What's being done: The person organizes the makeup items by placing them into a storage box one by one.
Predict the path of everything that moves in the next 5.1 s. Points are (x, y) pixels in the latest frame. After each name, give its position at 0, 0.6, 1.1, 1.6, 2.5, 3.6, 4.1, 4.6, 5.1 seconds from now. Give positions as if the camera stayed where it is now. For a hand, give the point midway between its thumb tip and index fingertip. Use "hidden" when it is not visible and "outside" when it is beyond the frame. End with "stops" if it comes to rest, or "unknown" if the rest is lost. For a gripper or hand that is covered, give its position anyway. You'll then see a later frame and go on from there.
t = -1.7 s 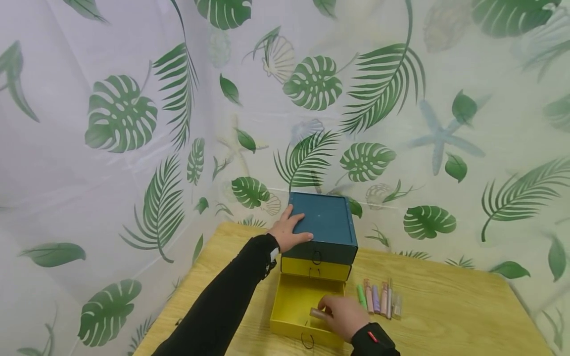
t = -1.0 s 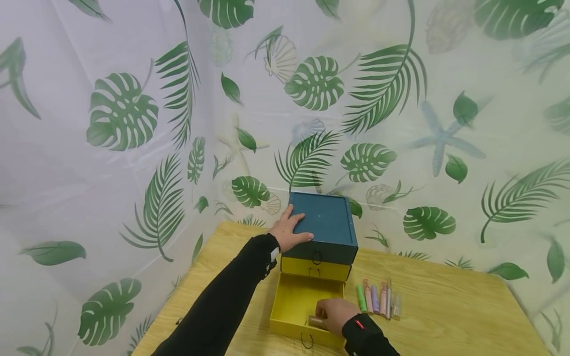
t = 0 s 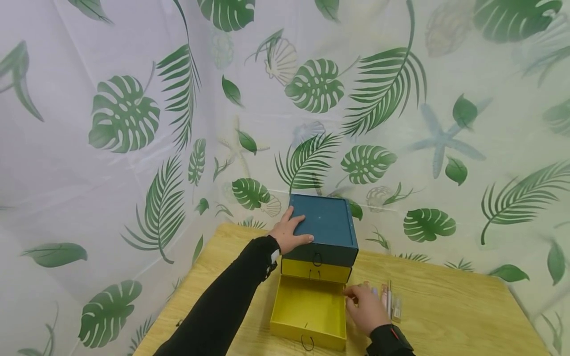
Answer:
green cosmetic tube: hidden hidden hidden hidden (329, 313) (314, 326) (319, 329) stops
right hand: (348, 286) (358, 286) (357, 296) (358, 302) (331, 302) (320, 307) (321, 301) (362, 285) (367, 293)

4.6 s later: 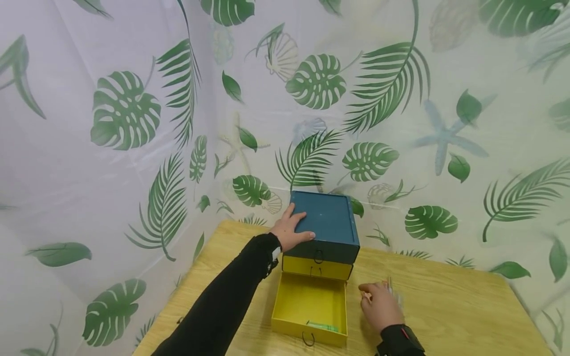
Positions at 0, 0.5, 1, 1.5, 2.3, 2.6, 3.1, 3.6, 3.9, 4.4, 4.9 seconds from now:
pink tube with rose-gold cap: (367, 297) (366, 298) (359, 310) (363, 314) (335, 305) (320, 306) (316, 312) (316, 319) stops
right hand: (363, 283) (368, 291) (363, 301) (366, 305) (340, 296) (326, 297) (323, 302) (326, 305) (326, 306) (326, 294) (360, 281)

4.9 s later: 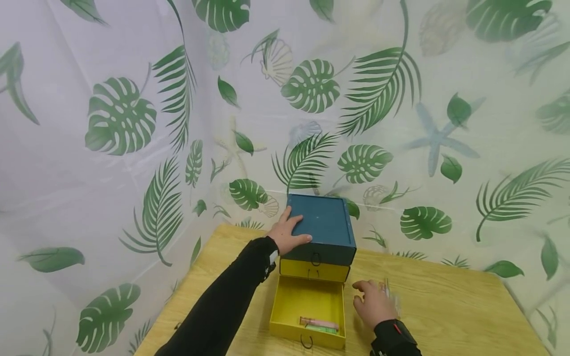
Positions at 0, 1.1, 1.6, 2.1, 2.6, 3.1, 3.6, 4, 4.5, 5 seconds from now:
lavender cosmetic tube: hidden (368, 300) (362, 307) (361, 306) (343, 301) (321, 306) (321, 315) (320, 316) (325, 318) (325, 318)
right hand: (357, 282) (368, 291) (365, 298) (364, 297) (344, 292) (325, 297) (325, 302) (326, 304) (333, 295) (364, 289)

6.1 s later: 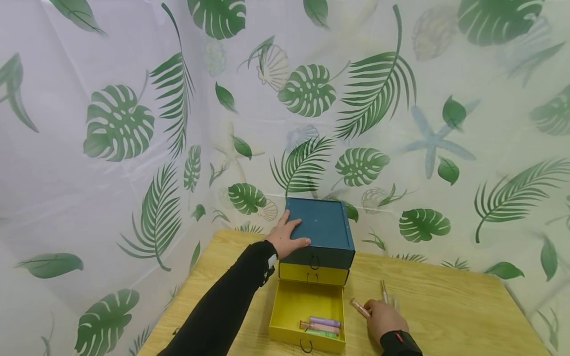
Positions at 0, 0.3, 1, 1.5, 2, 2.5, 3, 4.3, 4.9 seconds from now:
pink tube with rose-gold cap: (362, 310) (359, 314) (348, 303) (321, 307) (316, 314) stops
slim gold and white makeup pen: (384, 292) (384, 292) (384, 292) (384, 292) (384, 292) (384, 292) (384, 292) (372, 304) (358, 305)
right hand: (367, 303) (363, 305) (349, 294) (326, 298) (322, 302) (324, 302) (333, 292) (377, 300) (367, 299)

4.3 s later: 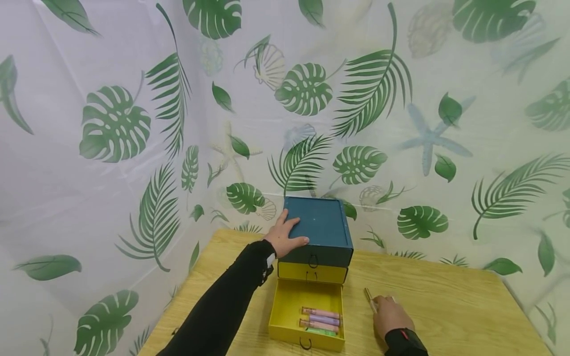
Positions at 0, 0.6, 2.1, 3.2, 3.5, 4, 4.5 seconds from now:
slim gold and white makeup pen: (371, 302) (356, 303) (305, 303) (306, 303) (306, 303) (305, 303) (312, 306)
right hand: (376, 298) (366, 297) (317, 294) (318, 297) (318, 297) (318, 297) (368, 277)

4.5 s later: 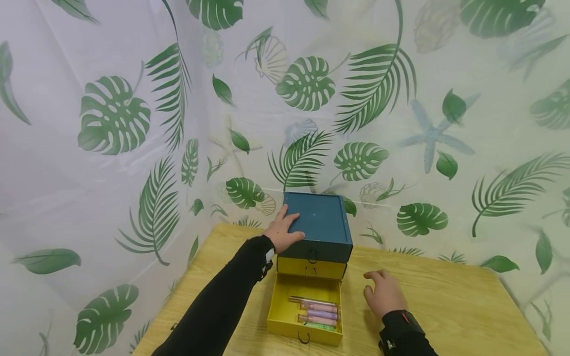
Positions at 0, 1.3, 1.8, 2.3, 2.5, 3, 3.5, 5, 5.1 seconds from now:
short silver lipstick: hidden (383, 308) (375, 304) (348, 290) (334, 288) (315, 290) (315, 297) (324, 298) (324, 298)
right hand: (367, 273) (386, 297) (375, 291) (350, 280) (339, 278) (320, 283) (320, 286) (327, 311) (322, 321)

